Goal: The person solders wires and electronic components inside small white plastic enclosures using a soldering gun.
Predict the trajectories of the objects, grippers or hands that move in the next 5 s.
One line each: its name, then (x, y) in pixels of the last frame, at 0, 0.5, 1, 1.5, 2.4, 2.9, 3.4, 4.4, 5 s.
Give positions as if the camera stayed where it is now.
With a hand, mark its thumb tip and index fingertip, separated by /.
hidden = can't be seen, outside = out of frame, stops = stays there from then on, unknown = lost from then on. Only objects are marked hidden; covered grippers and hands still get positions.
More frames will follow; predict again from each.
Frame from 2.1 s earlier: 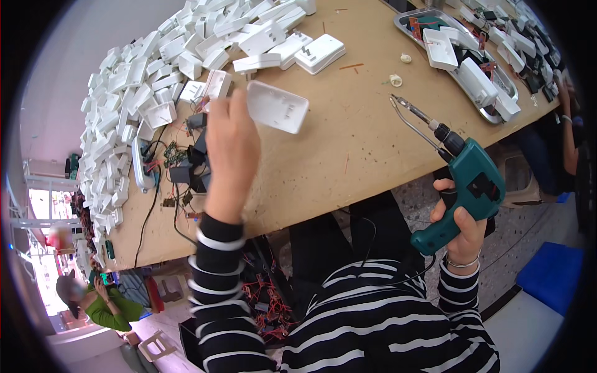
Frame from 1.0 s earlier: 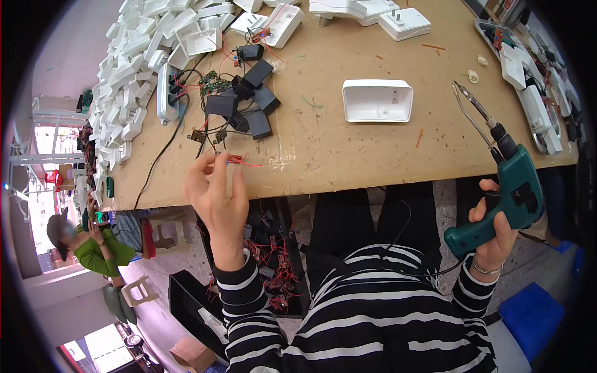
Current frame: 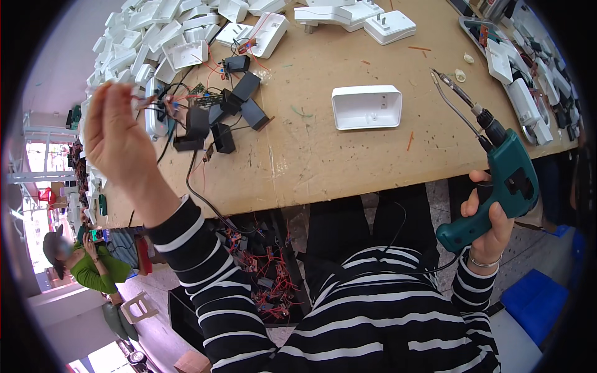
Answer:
green soldering gun: (508, 171) (507, 168) (506, 170) (504, 160) (443, 134) (439, 131) (463, 163) (451, 146) (480, 144)
red-wired circuit assembly with black box: (147, 101) (149, 78) (151, 59) (139, 110) (371, 160) (388, 158) (377, 172) (367, 183) (334, 157)
small circuit board with red wires: hidden hidden (169, 132) (189, 173) stops
left hand: (91, 107)/(90, 97) (127, 67)/(130, 62) (102, 59)/(108, 52) (83, 101)/(93, 97) (379, 162)/(383, 153) (376, 159)/(379, 154) (376, 182)/(375, 175) (371, 189)/(370, 186) (334, 163)/(341, 158)
right hand: (496, 203)/(492, 159) (493, 204)/(490, 158) (492, 204)/(489, 159) (493, 193)/(481, 147) (444, 163)/(415, 133) (440, 160)/(412, 134) (398, 185)/(425, 135) (395, 189)/(415, 132) (425, 184)/(441, 119)

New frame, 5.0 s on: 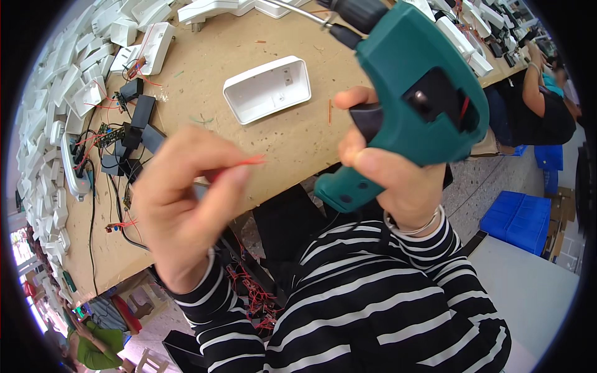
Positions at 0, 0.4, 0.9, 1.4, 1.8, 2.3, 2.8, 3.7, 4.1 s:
green soldering gun: (415, 89) (385, 81) (361, 72) (461, 159) (427, 159) (457, 147) (441, 148) (412, 129) (408, 126)
white plastic enclosure: (267, 90) (267, 90) (268, 91) (268, 93) (268, 89) (283, 92) (272, 87) stops
red-wired circuit assembly with black box: (233, 165) (231, 137) (278, 136) (266, 113) (271, 94) (318, 139) (279, 85) stops
left hand: (236, 171)/(242, 163) (222, 146)/(224, 138) (279, 145)/(276, 136) (273, 112)/(268, 106) (264, 101)/(260, 97) (302, 143)/(303, 133) (274, 93)/(272, 89) stops
right hand: (356, 158)/(357, 75) (369, 122)/(350, 69) (350, 113)/(332, 70) (440, 207)/(427, 148) (407, 210)/(401, 149) (440, 191)/(430, 134) (425, 191)/(417, 135) (404, 177)/(394, 126) (396, 170)/(393, 142)

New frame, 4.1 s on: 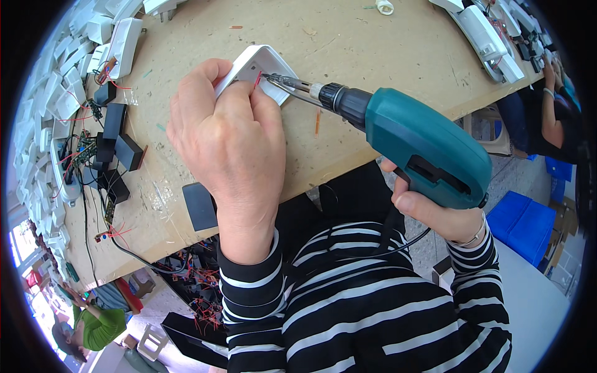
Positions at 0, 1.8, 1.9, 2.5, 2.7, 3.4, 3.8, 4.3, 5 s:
green soldering gun: (418, 145) (413, 146) (412, 146) (424, 150) (437, 157) (469, 164) (468, 161) (467, 163) (448, 155)
right hand: (395, 198)/(398, 161) (389, 203)/(393, 154) (388, 204)/(393, 155) (397, 205)/(401, 164) (409, 211)/(410, 146) (431, 222)/(437, 150) (435, 214)/(440, 142) (433, 219)/(440, 146) (418, 208)/(422, 151)

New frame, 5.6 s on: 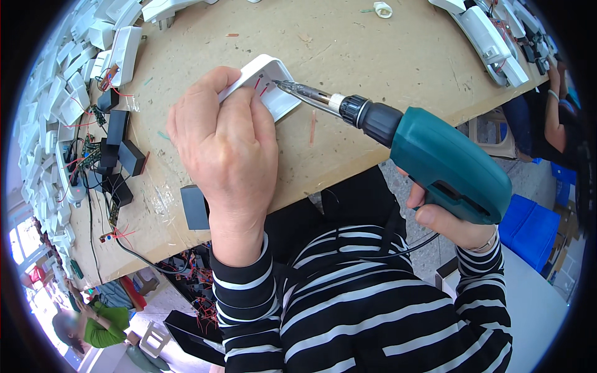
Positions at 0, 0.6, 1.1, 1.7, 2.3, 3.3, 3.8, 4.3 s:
green soldering gun: (442, 160) (428, 149) (424, 150) (423, 151) (431, 157) (443, 169) (472, 174) (511, 182)
white plastic enclosure: (256, 90) (258, 90) (259, 90) (259, 90) (259, 90) (259, 90) (255, 89) (172, 137)
red-wired circuit assembly with black box: (260, 90) (261, 88) (261, 88) (262, 88) (261, 89) (263, 89) (256, 98) (215, 191)
right hand: (410, 211)/(418, 150) (403, 204)/(411, 138) (398, 207)/(408, 139) (399, 211)/(408, 139) (398, 210)/(412, 142) (404, 218)/(419, 151) (429, 233)/(436, 156) (476, 232)/(493, 149)

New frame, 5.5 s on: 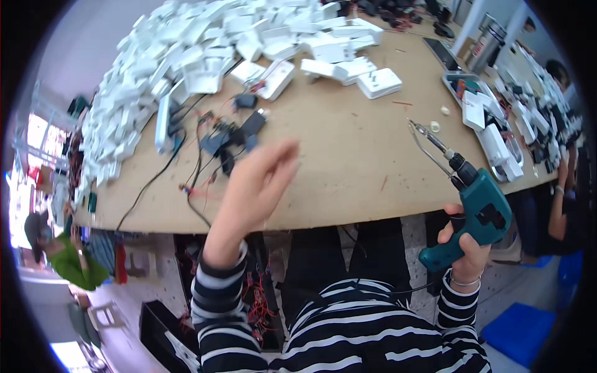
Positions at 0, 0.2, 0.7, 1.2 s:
green soldering gun: (481, 203) (487, 208) (484, 208) (486, 217)
white plastic enclosure: (324, 70) (330, 71) (346, 136) (352, 154)
left hand: (290, 168)/(290, 143) (325, 74)/(329, 62) (317, 155)/(317, 154) (331, 168)/(360, 146)
right hand: (464, 236)/(468, 194) (470, 236)/(473, 199) (467, 234)/(470, 201) (467, 247)/(473, 208)

